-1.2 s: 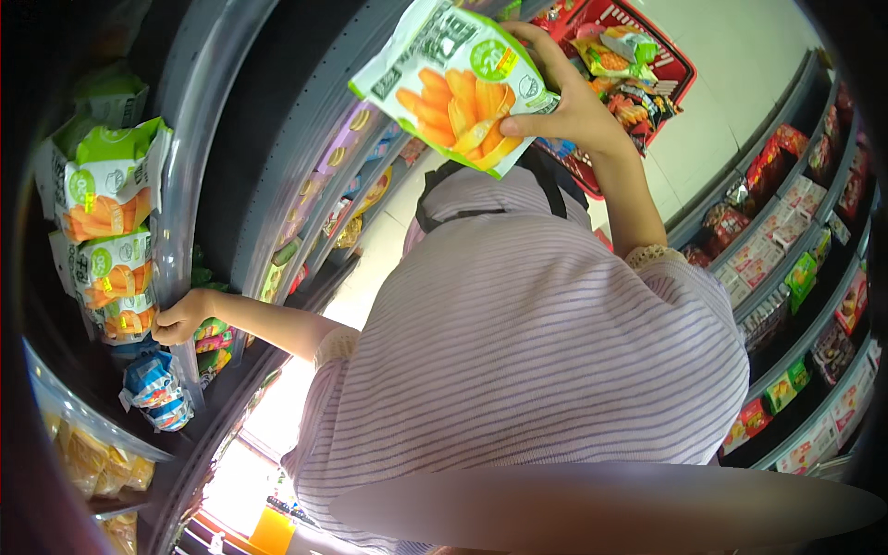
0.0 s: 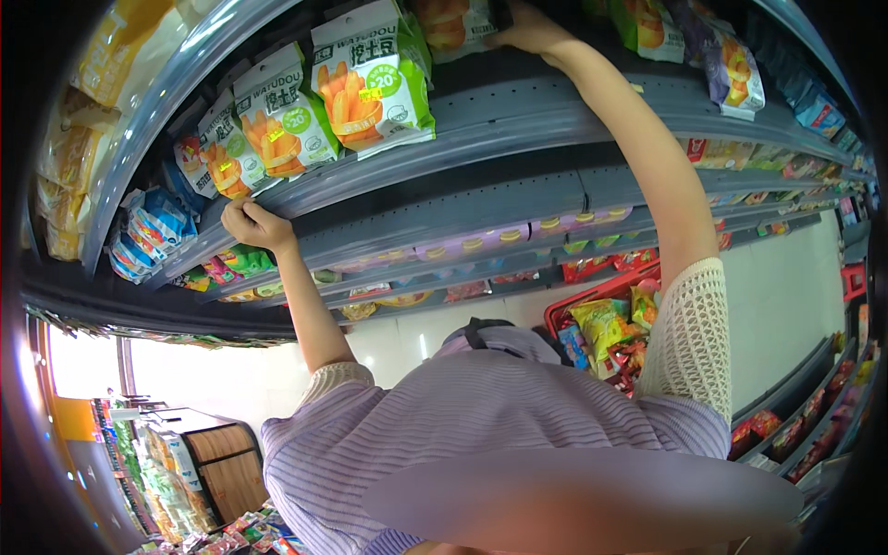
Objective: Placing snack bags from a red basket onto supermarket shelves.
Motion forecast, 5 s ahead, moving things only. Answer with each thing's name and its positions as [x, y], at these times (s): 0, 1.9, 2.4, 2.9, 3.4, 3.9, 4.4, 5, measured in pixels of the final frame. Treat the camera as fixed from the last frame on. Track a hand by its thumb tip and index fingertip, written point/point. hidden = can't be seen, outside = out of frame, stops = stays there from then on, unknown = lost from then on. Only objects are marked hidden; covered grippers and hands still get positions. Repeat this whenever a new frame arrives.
green and white potato stick bag: hidden [657, 274] [657, 276] [683, 154] [691, 63] [669, 57] [668, 62] hidden
left hand: [248, 200]/[254, 200] [228, 199]/[234, 199] [239, 202]/[245, 203] stops
right hand: [481, 32]/outside [644, 309]/[673, 294] [651, 304]/[667, 262] [704, 184]/[705, 152] [701, 49]/[725, 45] [670, 67]/[712, 51] [669, 70]/[722, 57] [702, 157]/[723, 142]

